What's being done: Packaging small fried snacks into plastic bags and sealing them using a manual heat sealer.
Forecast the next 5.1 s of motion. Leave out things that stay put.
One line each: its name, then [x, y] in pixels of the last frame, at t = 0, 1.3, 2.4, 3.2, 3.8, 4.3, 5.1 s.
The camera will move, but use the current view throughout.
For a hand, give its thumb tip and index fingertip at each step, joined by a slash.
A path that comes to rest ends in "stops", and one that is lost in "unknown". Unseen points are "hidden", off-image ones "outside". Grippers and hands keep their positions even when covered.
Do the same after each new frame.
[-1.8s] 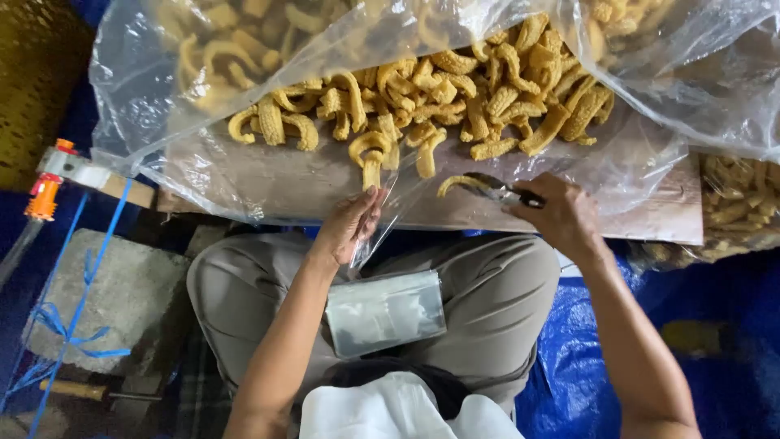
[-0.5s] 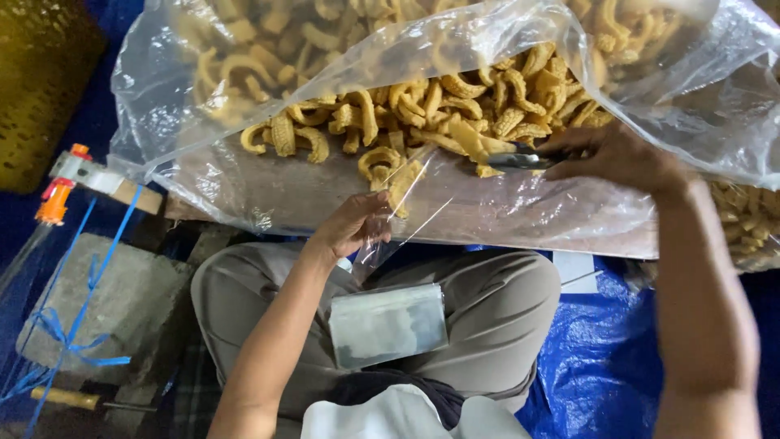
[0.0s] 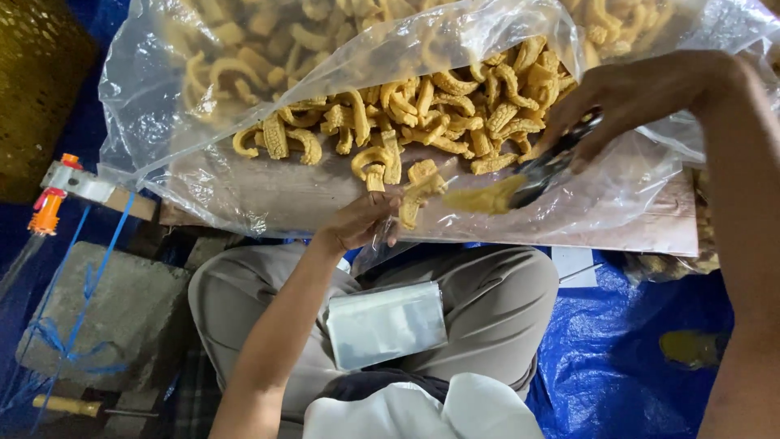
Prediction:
metal tongs with black grips: [548, 165] [444, 162] [450, 194] [468, 155] [486, 143] [469, 207] [483, 188]
small clear plastic bag: [400, 210] [356, 237] [376, 224] [353, 209] [373, 189] [341, 225] [372, 208]
wide fried snack: [483, 198] [352, 242] hidden hidden hidden hidden hidden
curved fried snack: hidden hidden hidden [420, 141] [385, 157] hidden hidden
left hand: [397, 202]/[415, 209] [360, 271]/[358, 232] [372, 259]/[369, 225] [359, 245]/[347, 212] [380, 218]/[376, 185] [362, 244]/[347, 225] [381, 241]/[361, 213]
right hand: [576, 169]/[545, 156] [436, 180]/[436, 157] [447, 207]/[442, 166] [470, 172]/[470, 152] [499, 174]/[497, 130] [462, 223]/[471, 193] [487, 208]/[489, 181]

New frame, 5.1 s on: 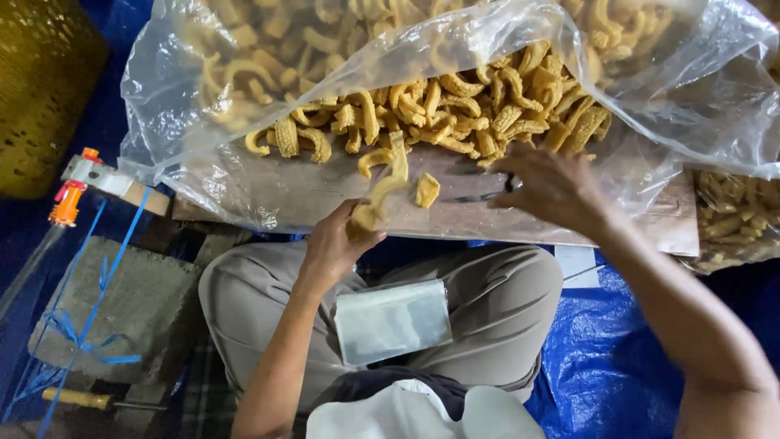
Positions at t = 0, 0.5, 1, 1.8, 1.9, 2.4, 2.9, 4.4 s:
metal tongs with black grips: [490, 184] [464, 193] [514, 160] [465, 189] stops
small clear plastic bag: [380, 201] [378, 234] [418, 197] [336, 237] [288, 250] [64, 371] outside [18, 369]
left hand: [389, 233]/[369, 206] [387, 265]/[371, 245] [420, 231]/[409, 196] [315, 241]/[318, 202] [256, 260]/[242, 225] outside outside outside
right hand: [494, 202]/[496, 176] [469, 209]/[470, 192] [529, 192]/[522, 145] [358, 193]/[350, 203] [304, 207]/[298, 213] [57, 298]/[56, 281] [6, 324]/outside [8, 303]/[27, 303]

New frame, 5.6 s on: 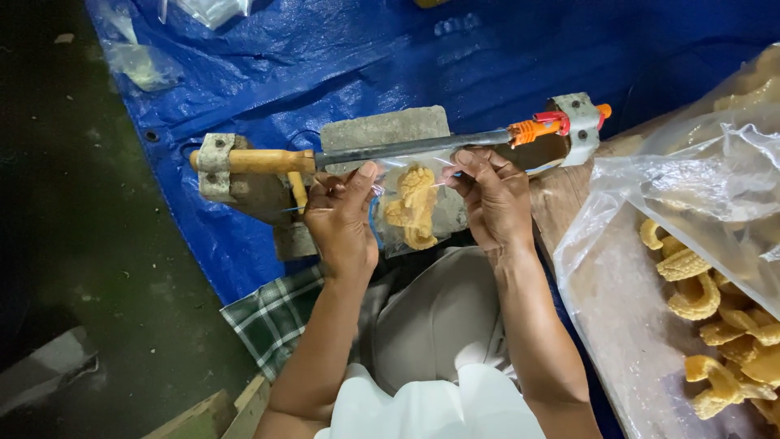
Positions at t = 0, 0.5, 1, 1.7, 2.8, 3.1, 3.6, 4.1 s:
small clear plastic bag: [414, 200] [447, 278] outside outside hidden hidden hidden hidden
stack of empty plastic bags: [489, 418] [489, 418] [489, 418] [489, 418] [489, 418] [489, 418] [474, 413] [475, 404]
left hand: [366, 165]/[340, 191] [427, 262]/[408, 264] outside outside outside [538, 430]/[538, 428] outside outside/[527, 435]
right hand: [463, 155]/[463, 160] [502, 235]/[499, 246] outside outside outside/[773, 313] [581, 420]/[574, 423] [557, 414]/[553, 408] [550, 421]/[543, 409]

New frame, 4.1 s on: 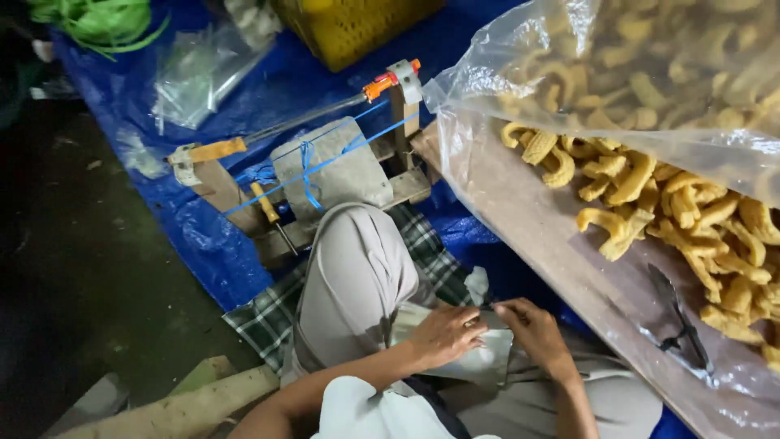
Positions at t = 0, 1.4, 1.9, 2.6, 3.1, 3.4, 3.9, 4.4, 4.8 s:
small clear plastic bag: hidden hidden hidden hidden hidden hidden hidden [514, 354] [548, 364]
stack of empty plastic bags: [453, 344] [434, 336] [428, 341] [441, 327] [464, 353] [452, 358] [463, 356] [469, 369] [492, 379]
crumpled white tissue: [477, 284] [477, 284] [477, 284] [477, 284] [477, 284] [477, 284] [523, 259] hidden hidden
left hand: [480, 340]/[478, 331] [479, 367]/[495, 352] [423, 347]/[419, 327] [428, 315]/[409, 285] [497, 359]/[505, 341] [499, 383]/[513, 365] [502, 370]/[517, 360] [503, 391]/[511, 333] [502, 362]/[513, 357]
right hand: [499, 316]/[496, 312] [519, 325]/[510, 325] [473, 348]/[478, 332] [454, 340]/[467, 329] [498, 416]/[491, 424] [503, 308]/[504, 302] [512, 275]/[516, 263] [533, 357]/[540, 352] [595, 369]/[602, 372]

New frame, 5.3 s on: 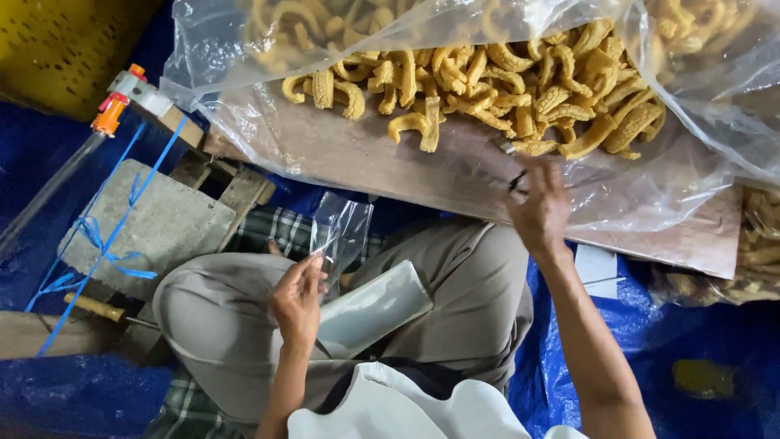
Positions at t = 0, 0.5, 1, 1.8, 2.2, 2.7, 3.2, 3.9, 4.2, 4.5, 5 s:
metal tongs with black grips: [518, 178] [537, 129] [510, 125] [593, 152] [586, 129] [583, 71] [556, 48] [568, 29] [589, 22] [551, 56] [499, 112]
small clear plastic bag: [339, 234] [381, 186] [406, 179] [444, 185] [444, 171] [457, 151] [457, 137] [461, 127] [464, 122] [467, 124] [454, 151]
long flat fried snack: hidden [473, 99] [445, 161] [441, 188] [441, 175] [451, 155] [453, 145] [452, 137] [455, 131] [455, 137] hidden
large fried snack: hidden hidden hidden [528, 144] [515, 120] [522, 77] [500, 74] [510, 53] [529, 41] [505, 75] [471, 145]
left hand: [321, 263]/[322, 253] [366, 189]/[376, 195] [398, 176]/[409, 189] [436, 227]/[447, 202] [438, 214]/[444, 187] [439, 191]/[449, 150] [437, 179]/[445, 145] [436, 157]/[447, 122] [436, 156]/[446, 122] [441, 159]/[449, 120] [443, 179]/[433, 126]
right hand: [499, 188]/[514, 155] [539, 139]/[547, 118] [537, 110]/[539, 106] [624, 147]/[614, 129] [597, 144]/[599, 118] [638, 58]/[622, 47] [631, 27]/[588, 23] outside/[600, 19] outside/[641, 1] [637, 39]/[591, 29] [579, 95]/[501, 83]

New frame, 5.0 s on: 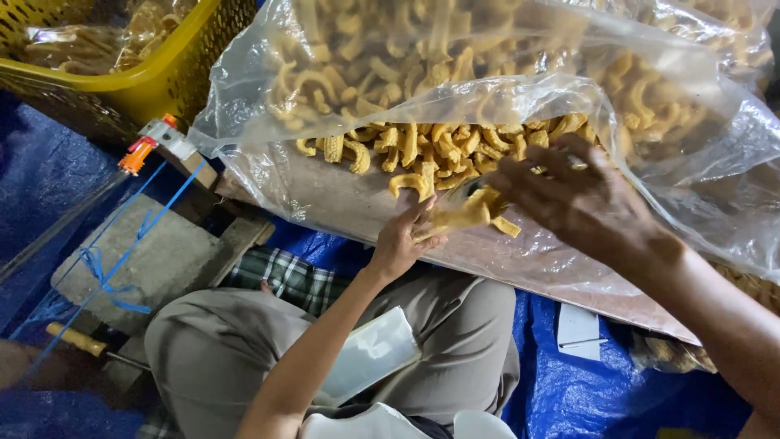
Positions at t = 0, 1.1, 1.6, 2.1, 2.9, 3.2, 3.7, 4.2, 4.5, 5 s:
metal tongs with black grips: [490, 189] [507, 246] [483, 219] stops
small clear plastic bag: [451, 217] [424, 218] [367, 228] [193, 267] [46, 290] [36, 285] [36, 282] [35, 281] [71, 304] [144, 313]
large fried snack: [466, 213] [424, 216] hidden hidden hidden hidden hidden hidden hidden hidden
left hand: [440, 240]/[434, 194] [436, 232]/[431, 205] [347, 211]/[352, 191] [118, 231]/[118, 223] outside outside outside outside [44, 268]/[34, 270] [115, 286]/[108, 284]
right hand: [554, 182]/[491, 168] [490, 261]/[500, 224] [397, 193]/[388, 200] [220, 198]/[232, 194] [32, 237]/[50, 237] [20, 226]/[31, 228] [15, 224]/[24, 226] [27, 226]/[32, 230] [59, 246]/[65, 231] [148, 322]/[154, 300]

